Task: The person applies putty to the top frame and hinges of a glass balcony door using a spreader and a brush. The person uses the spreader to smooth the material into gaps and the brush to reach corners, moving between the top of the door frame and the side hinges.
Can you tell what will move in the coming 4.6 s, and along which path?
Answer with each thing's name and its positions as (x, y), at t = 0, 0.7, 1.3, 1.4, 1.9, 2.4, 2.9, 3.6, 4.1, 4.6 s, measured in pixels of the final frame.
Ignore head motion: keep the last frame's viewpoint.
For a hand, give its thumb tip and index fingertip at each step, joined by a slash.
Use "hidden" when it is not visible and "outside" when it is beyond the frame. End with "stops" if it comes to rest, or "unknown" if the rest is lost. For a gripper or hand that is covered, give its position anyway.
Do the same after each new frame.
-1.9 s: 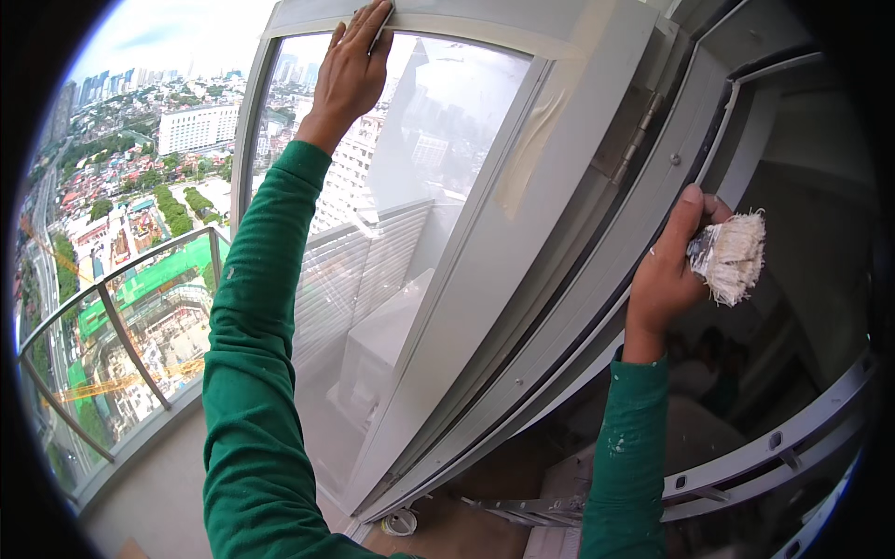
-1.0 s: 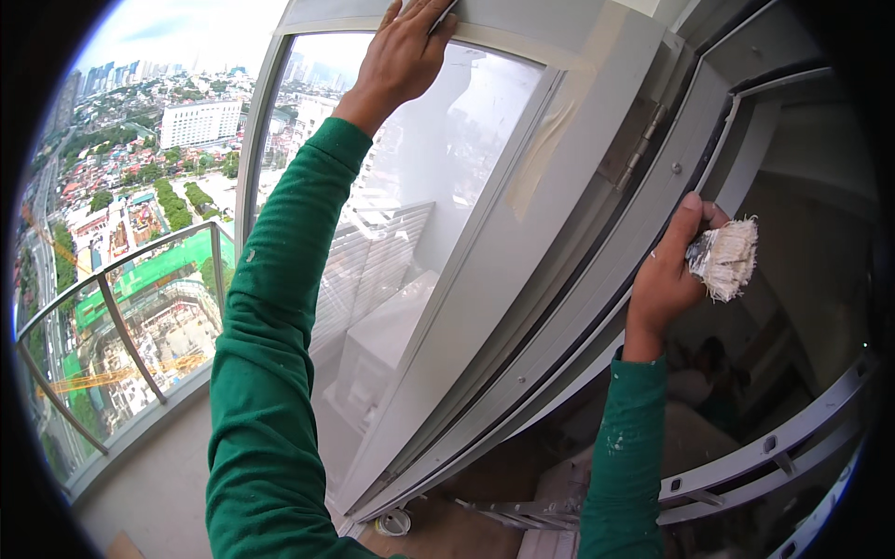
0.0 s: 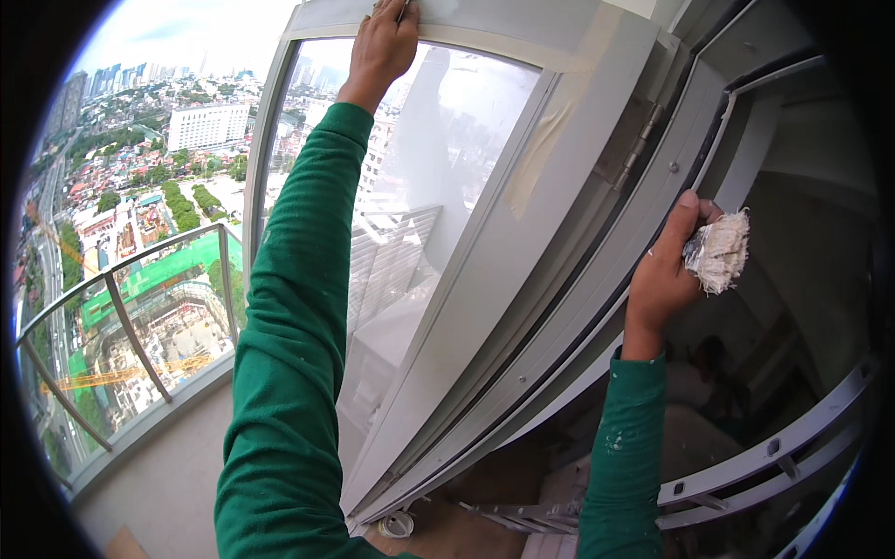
dark folded sandpaper sheet: (400, 10) (370, 21) (407, 24) (445, 33) (420, 29) (400, 15) (454, 23) (388, 8) (395, 17) (417, 29)
left hand: (418, 3)/outside (392, 22)/(386, 10) (415, 28)/(413, 1) (431, 36)/(433, 7) (420, 33)/(421, 9) (423, 15)/outside (443, 13)/outside outside (412, 15)/outside (418, 28)/(415, 4)
right hand: (685, 196)/(690, 205) (685, 194)/(693, 200) (690, 196)/(695, 202) (689, 195)/(694, 202) (686, 197)/(693, 204) (682, 197)/(694, 201) (671, 208)/(692, 202) (674, 199)/(692, 198) (675, 197)/(692, 198) (684, 195)/(694, 197)

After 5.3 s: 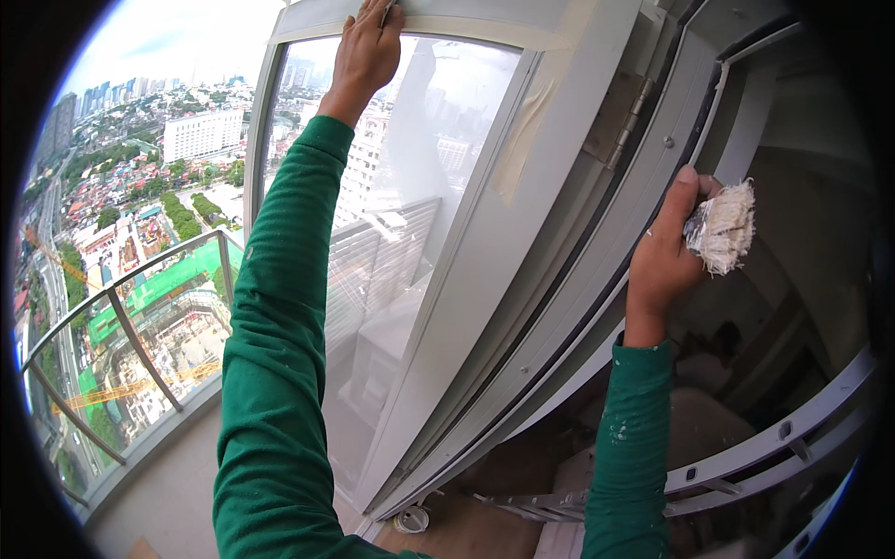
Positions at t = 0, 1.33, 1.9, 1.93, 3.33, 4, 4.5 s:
paintbrush with pale bristles: (708, 226) (705, 221) (696, 220) (695, 220) outside hidden hidden
dark folded sandpaper sheet: (386, 13) (371, 6) (417, 24) (389, 24) hidden hidden (510, 338)
left hand: (400, 8)/outside outside (406, 48)/(411, 12) (376, 47)/(372, 24) (492, 419)/(502, 386) (488, 404)/(504, 384) (507, 362)/(501, 344)
right hand: (679, 176)/(691, 176) (669, 180)/(693, 175) (668, 180)/(684, 181) (668, 178)/(683, 180) outside unknown

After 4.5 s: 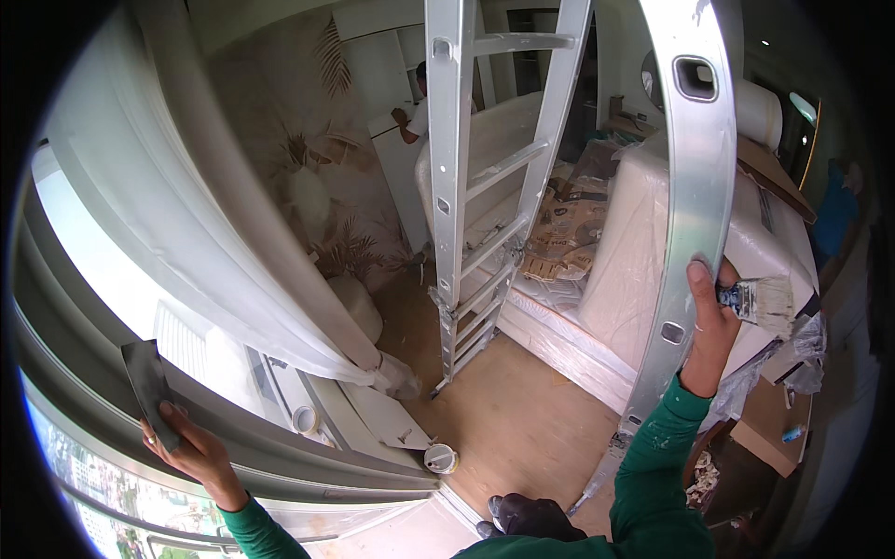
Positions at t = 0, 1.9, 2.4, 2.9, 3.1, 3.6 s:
paintbrush with pale bristles: (744, 299) hidden hidden hidden (676, 234) (676, 236)
dark folded sandpaper sheet: (150, 391) hidden hidden hidden (479, 532) (374, 519)
left hand: (165, 405)/(159, 397) (323, 495)/(316, 484) (407, 478)/(407, 474) (504, 542)/(514, 537) (478, 532)/(484, 533) (372, 527)/(377, 508)

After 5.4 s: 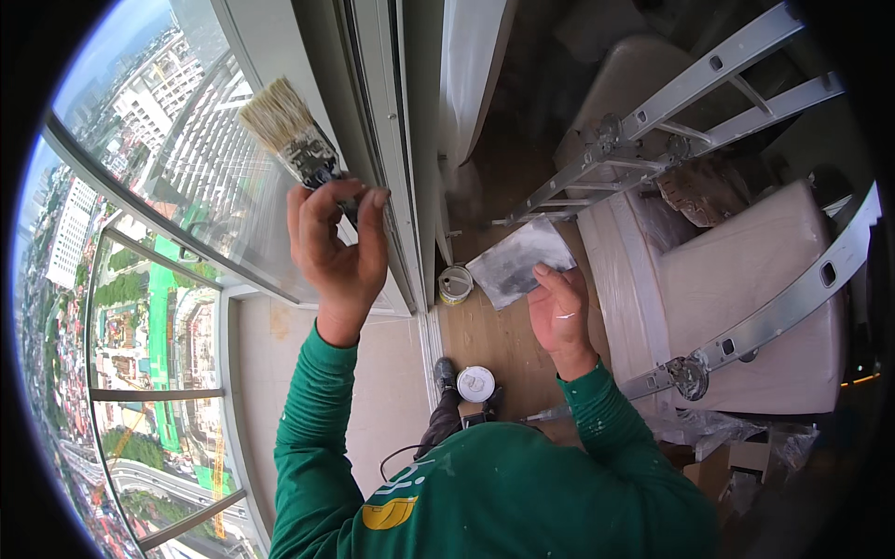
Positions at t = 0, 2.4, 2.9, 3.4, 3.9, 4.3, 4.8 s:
dark folded sandpaper sheet: (520, 261) (570, 428) (559, 405) hidden hidden hidden hidden
right hand: (541, 269)/(539, 239) (559, 428)/(561, 429) (550, 413)/(558, 399) unknown

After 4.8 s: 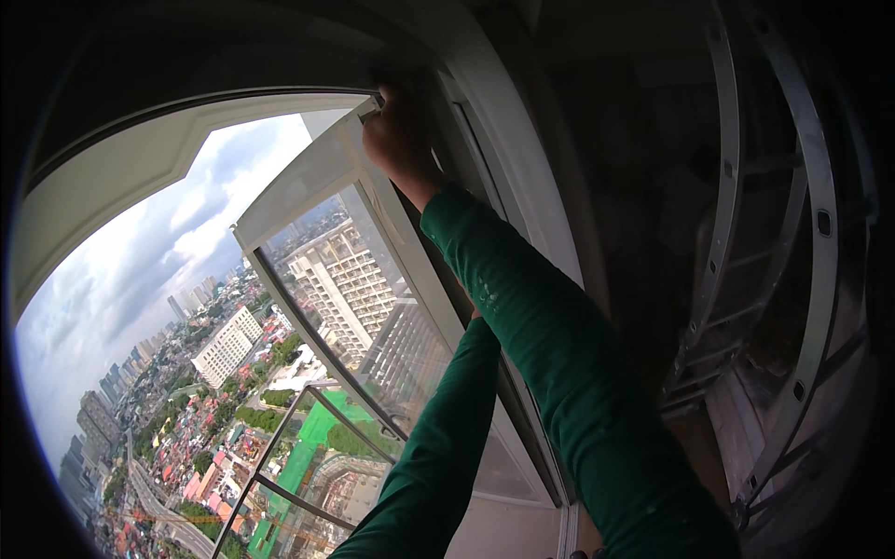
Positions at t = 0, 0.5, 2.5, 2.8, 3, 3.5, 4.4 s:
dark folded sandpaper sheet: (380, 88) (348, 80) (236, 83) (238, 82) (326, 72) (396, 104) (346, 82)
right hand: (376, 118)/(368, 77) (368, 125)/(357, 82) (261, 126)/(247, 83) (282, 139)/(261, 81) (313, 106)/(306, 47) (398, 119)/(399, 84) (359, 128)/(354, 82)

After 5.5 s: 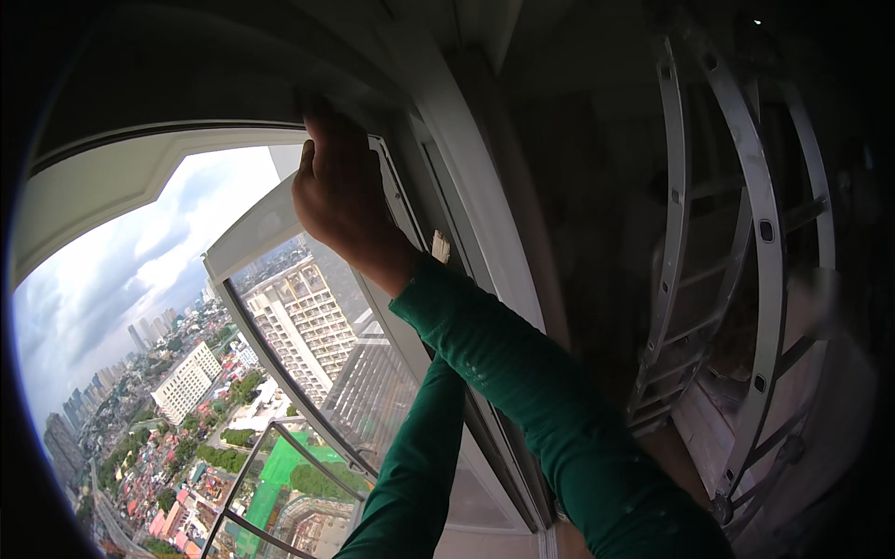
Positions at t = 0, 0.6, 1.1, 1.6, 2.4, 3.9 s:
paintbrush with pale bristles: (441, 252) (425, 258) (404, 258) (408, 255) (408, 256) hidden
dark folded sandpaper sheet: (309, 105) (366, 151) (766, 165) (760, 178) (758, 184) hidden
left hand: (463, 290)/(460, 275) (447, 282)/(437, 273) (422, 275)/(417, 261) stops
right hand: (309, 152)/(307, 98) (396, 219)/(382, 126) (749, 185)/(780, 162) (747, 208)/(773, 182) (746, 214)/(772, 186) (762, 163)/(763, 153)

